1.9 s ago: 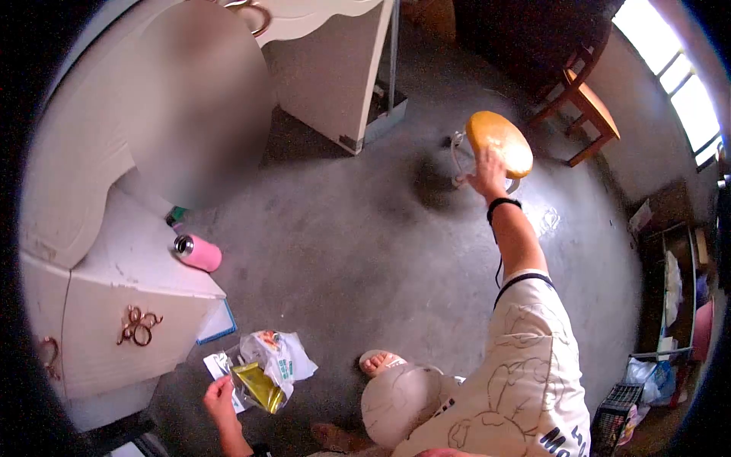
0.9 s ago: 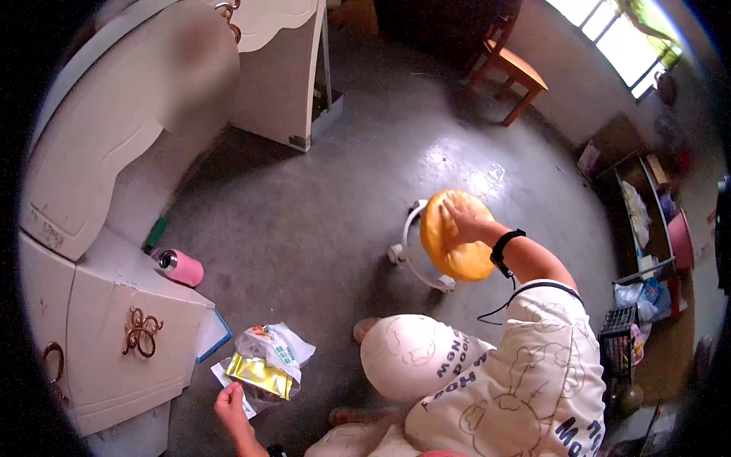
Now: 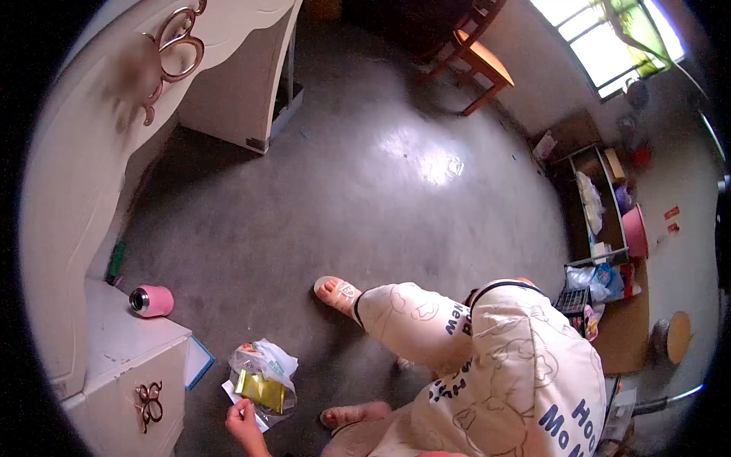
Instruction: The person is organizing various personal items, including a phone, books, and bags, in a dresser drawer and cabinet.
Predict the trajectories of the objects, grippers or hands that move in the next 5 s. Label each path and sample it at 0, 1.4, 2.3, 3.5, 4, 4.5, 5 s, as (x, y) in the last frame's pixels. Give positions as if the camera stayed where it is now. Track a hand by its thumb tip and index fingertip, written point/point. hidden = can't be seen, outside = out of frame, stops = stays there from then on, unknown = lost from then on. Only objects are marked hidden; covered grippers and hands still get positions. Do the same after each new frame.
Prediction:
bunch of plastic bags and gold wrapper: (262, 383) (316, 239) (380, 224) (348, 241) (381, 270) (428, 302) (471, 320)
small clear plastic wrapper: (452, 166) (452, 166) (452, 166) (338, 250) hidden hidden hidden
pink cloth: hidden (552, 397) (552, 397) (552, 397) (552, 397) (565, 385) (587, 385)
left hand: (248, 401)/(246, 399) (258, 219)/(262, 209) (337, 227)/(340, 220) (335, 245)/(329, 235) (352, 299)/(339, 284) (394, 337)/(387, 339) (445, 345)/(438, 354)
right hand: (464, 306)/(454, 288) (459, 307)/(455, 302) (439, 219)/(437, 208) (365, 282)/(364, 280) (512, 331)/(508, 324) (546, 408)/(546, 401) (576, 390)/(576, 387)

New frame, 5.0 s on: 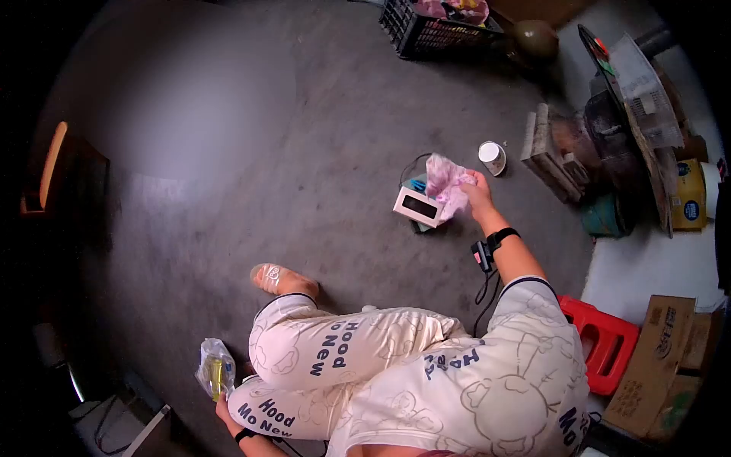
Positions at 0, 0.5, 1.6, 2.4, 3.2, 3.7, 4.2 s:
pink cloth: (449, 185) (435, 201) (443, 234) (347, 264) (181, 309) (200, 240) (133, 321)
white box lid with window: (418, 207) (418, 207) (418, 204) (322, 222) (182, 252) (201, 259) (194, 308)
white box base: hidden hidden (417, 208) (318, 225) (193, 244) (201, 258) (197, 300)
left hand: (223, 390)/(231, 388) (247, 392)/(257, 389) (188, 363)/(190, 360) (214, 313)/(212, 302) (219, 279)/(210, 264) (201, 287)/(193, 260) (177, 306)/(205, 264)
right hand: (462, 179)/(463, 170) (452, 167)/(439, 172) (413, 227)/(424, 201) (323, 256)/(311, 211) (204, 280)/(188, 269) (212, 181)/(196, 192) (170, 265)/(151, 242)

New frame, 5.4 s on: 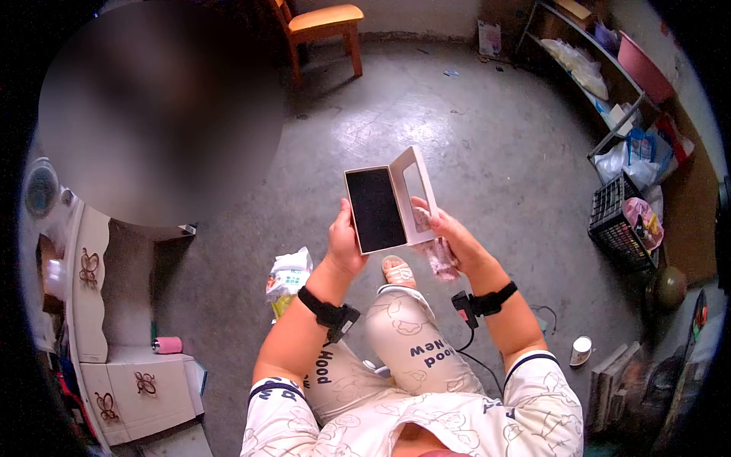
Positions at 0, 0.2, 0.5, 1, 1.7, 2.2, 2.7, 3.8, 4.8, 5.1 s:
pink cloth: (441, 257) (441, 262) (444, 265) (443, 273) (451, 250) (435, 259) (444, 258) (440, 260) (438, 274) (448, 267)
white box lid with window: (415, 194) (414, 199) (413, 202) (414, 213) (358, 212) (361, 214) (353, 211) (368, 209) (420, 221) (429, 209)
white box base: (376, 210) (375, 211) (376, 215) (386, 215) (386, 221) (391, 231) (383, 230) (397, 227) (393, 224) (377, 217)
black foam insert: (376, 210) (375, 211) (376, 215) (386, 215) (387, 216) (402, 219) (406, 219) (397, 227) (393, 224) (378, 217)
left hand: (342, 196)/(373, 189) (361, 199)/(377, 200) (383, 218)/(380, 207) (372, 197)/(396, 205) (370, 206)/(391, 218) (370, 207)/(389, 220) (365, 207)/(382, 217) (394, 228)/(393, 220) (390, 215)/(406, 218) (373, 209)/(386, 210)
right hand: (430, 216)/(413, 202) (429, 222)/(414, 207) (431, 223)/(415, 209) (422, 231)/(411, 232) (390, 254)/(392, 237) (413, 223)/(412, 218) (433, 216)/(425, 215) (419, 227)/(424, 215) (428, 222)/(406, 237) (459, 212)/(419, 211)

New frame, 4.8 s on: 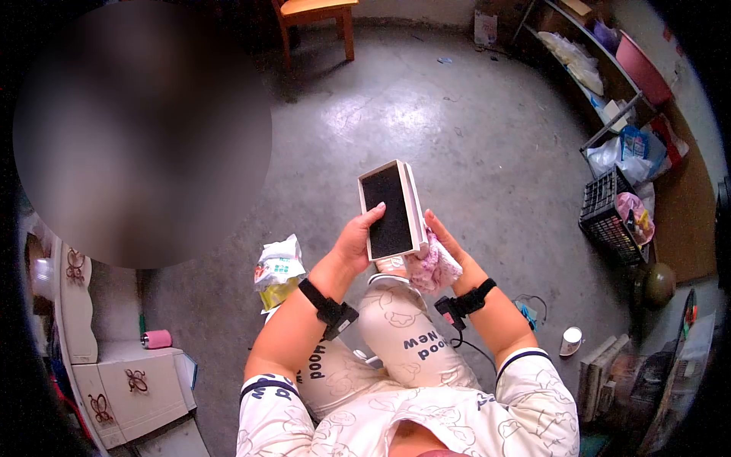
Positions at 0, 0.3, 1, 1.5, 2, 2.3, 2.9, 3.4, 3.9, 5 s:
pink cloth: (433, 264) (444, 257) (410, 243) (404, 229) (362, 188) (405, 181) (359, 229) (334, 257) (238, 326) (96, 430)
white box lid with window: (415, 209) (425, 197) (379, 191) (353, 196) (365, 219) (366, 205) (297, 173) (274, 197) (172, 271) hidden
white box base: (387, 211) (370, 204) (358, 201) (345, 202) (359, 222) (364, 208) (297, 176) (273, 201) (173, 275) hidden
black foam insert: (387, 211) (371, 204) (382, 191) (355, 195) (363, 201) (368, 205) (298, 172) (276, 196) (172, 270) hidden
white drawer with butterfly handle: (98, 407) (98, 407) (98, 407) (98, 407) (98, 407) (98, 407) (98, 407) (98, 407) (101, 408) (129, 435)
left hand: (384, 202)/(401, 206) (367, 196)/(379, 197) (347, 189)/(377, 183) (350, 192)/(352, 182) (360, 199)/(370, 190) (364, 209)/(365, 194) (289, 190)/(302, 186) (142, 300)/(140, 296) (101, 416)/(100, 419) (138, 448)/(132, 452)
right hand: (423, 210)/(400, 225) (456, 201)/(414, 199) (377, 231)/(397, 182) (377, 211)/(395, 175) (371, 198)/(360, 171) (404, 146)/(397, 140) (332, 190)/(328, 177) (304, 220)/(306, 202) (191, 294)/(200, 265) unknown

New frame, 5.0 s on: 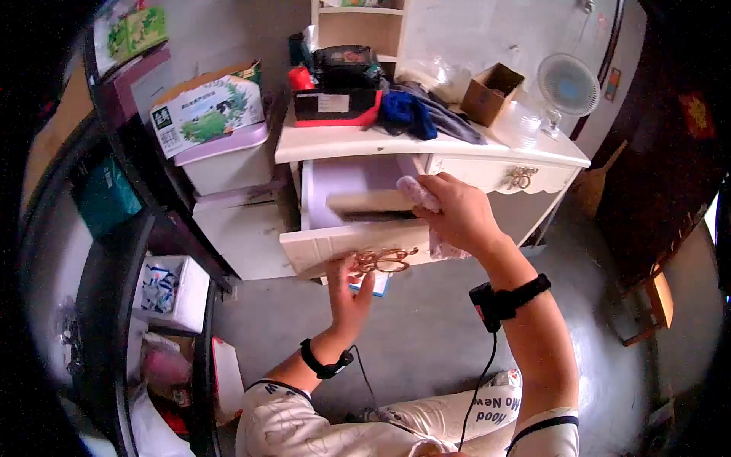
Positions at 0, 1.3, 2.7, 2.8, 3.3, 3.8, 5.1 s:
bunch of plastic bags and gold wrapper: (513, 376) (513, 376) (521, 353) (529, 333) (524, 295) (536, 304) (539, 293)
pink cloth: (432, 217) (562, 431) outside outside (520, 424) (496, 404) (563, 266)
white drawer with butterfly handle: (365, 246) (345, 180) stops
left hand: (368, 271)/(354, 254) (408, 276)/(409, 269) (514, 342)/(514, 341) (520, 325)/(519, 322) (510, 282)/(509, 284) (520, 293)/(520, 293) (525, 291)/(522, 294)
right hand: (421, 208)/(422, 182) (565, 420)/(566, 420) outside outside (522, 422)/(523, 418) (495, 399)/(497, 403) (564, 253)/(566, 256)

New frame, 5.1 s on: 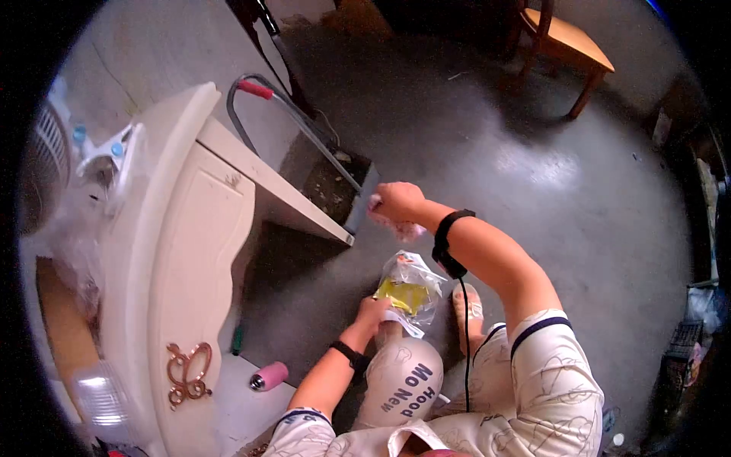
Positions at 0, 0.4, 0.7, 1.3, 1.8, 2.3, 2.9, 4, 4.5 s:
bunch of plastic bags and gold wrapper: (408, 292) (370, 247) (367, 218) (376, 189) (380, 160) stops
pink cloth: (394, 219) (330, 160) (362, 147) (396, 146) (374, 148) (374, 144) (372, 104) (132, 130) hidden
gray long-handled dustpan: (340, 189) (331, 184) (355, 183) (371, 186) (385, 203) (383, 202) (382, 162) (345, 221) (345, 221)
white clip-on fan: (48, 160) (48, 160) (48, 160) (48, 160) (48, 160) (48, 160) (48, 160) hidden (71, 89)
left hand: (391, 298)/(393, 298) (353, 260)/(357, 258) (353, 235)/(357, 235) (383, 205)/(377, 205) (364, 269)/(361, 269) (404, 373)/(349, 362) (391, 365)/(336, 354) (368, 407)/(320, 398) (364, 413)/(317, 402)
right hand: (375, 207)/(383, 197) (316, 144)/(319, 128) (347, 133)/(346, 128) (374, 138)/(375, 124) (370, 141)/(378, 132) (361, 119)/(368, 114) (364, 87)/(372, 84) (94, 177)/(100, 162) (106, 134)/(111, 127)

